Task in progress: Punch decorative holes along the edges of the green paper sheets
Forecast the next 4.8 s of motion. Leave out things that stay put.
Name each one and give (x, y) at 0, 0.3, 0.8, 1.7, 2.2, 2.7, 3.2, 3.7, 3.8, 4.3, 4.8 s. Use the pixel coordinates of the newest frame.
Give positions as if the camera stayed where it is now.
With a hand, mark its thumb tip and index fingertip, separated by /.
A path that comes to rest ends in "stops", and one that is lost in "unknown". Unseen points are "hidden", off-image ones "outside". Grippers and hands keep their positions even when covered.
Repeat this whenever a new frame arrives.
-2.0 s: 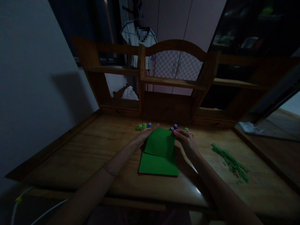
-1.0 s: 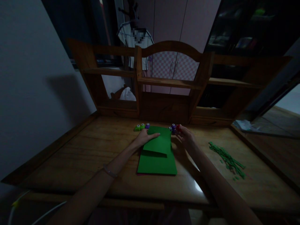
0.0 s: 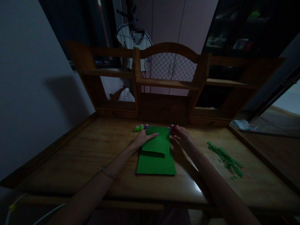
red craft punch: (174, 129) (173, 130) (172, 130) (172, 130) (172, 130) (171, 131) (171, 131) (169, 133) stops
right hand: (178, 128)/(175, 128) (176, 129)/(174, 128) (176, 129)/(173, 129) (175, 130)/(172, 129) (173, 132)/(172, 130) (174, 131)/(172, 131) (172, 132)/(172, 131) (169, 135)/(169, 133) (169, 135)/(169, 133) (169, 135)/(168, 134) (168, 139)/(168, 133)

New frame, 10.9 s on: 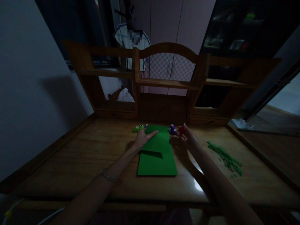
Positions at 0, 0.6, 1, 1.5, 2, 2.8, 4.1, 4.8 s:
red craft punch: (181, 131) (175, 131) stops
right hand: (184, 126)/(181, 128) (174, 133)/(173, 131) (173, 136)/(173, 134) (174, 134)/(173, 134) (174, 134)/(173, 135) (173, 134)/(172, 135) (177, 129)/(175, 130) (173, 132)/(171, 131)

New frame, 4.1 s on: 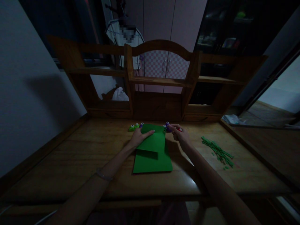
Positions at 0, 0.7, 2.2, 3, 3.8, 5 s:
red craft punch: (173, 129) (171, 130) (172, 131) (170, 131) (171, 138) hidden
right hand: (171, 127)/(169, 127) (168, 130)/(166, 129) (173, 129)/(169, 131) (168, 133)/(169, 133) (167, 130)/(162, 128) (166, 131)/(166, 127)

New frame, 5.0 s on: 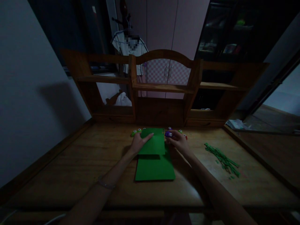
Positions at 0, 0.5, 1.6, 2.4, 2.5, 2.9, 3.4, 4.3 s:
purple craft punch: (168, 134) (167, 134) (167, 134) (167, 135) (167, 135) (166, 137) (165, 139) (165, 140)
right hand: (168, 138)/(168, 133) (167, 139)/(169, 136) (167, 139)/(169, 137) (167, 139)/(169, 137) (167, 139)/(169, 137) (166, 140)/(166, 134) (165, 142)/(164, 136) (165, 144)/(164, 140)

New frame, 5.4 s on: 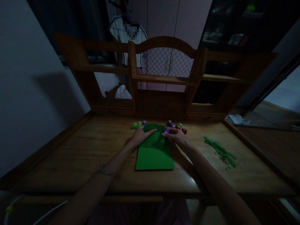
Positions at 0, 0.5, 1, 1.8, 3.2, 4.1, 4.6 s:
purple craft punch: (166, 131) (166, 131) (166, 131) (166, 131) (178, 128) (177, 128) (174, 126)
right hand: (165, 135)/(164, 131) (164, 135)/(164, 131) (165, 134)/(164, 132) (165, 133)/(164, 132) (180, 122)/(172, 129) (179, 122)/(173, 128) (173, 128)/(175, 126)

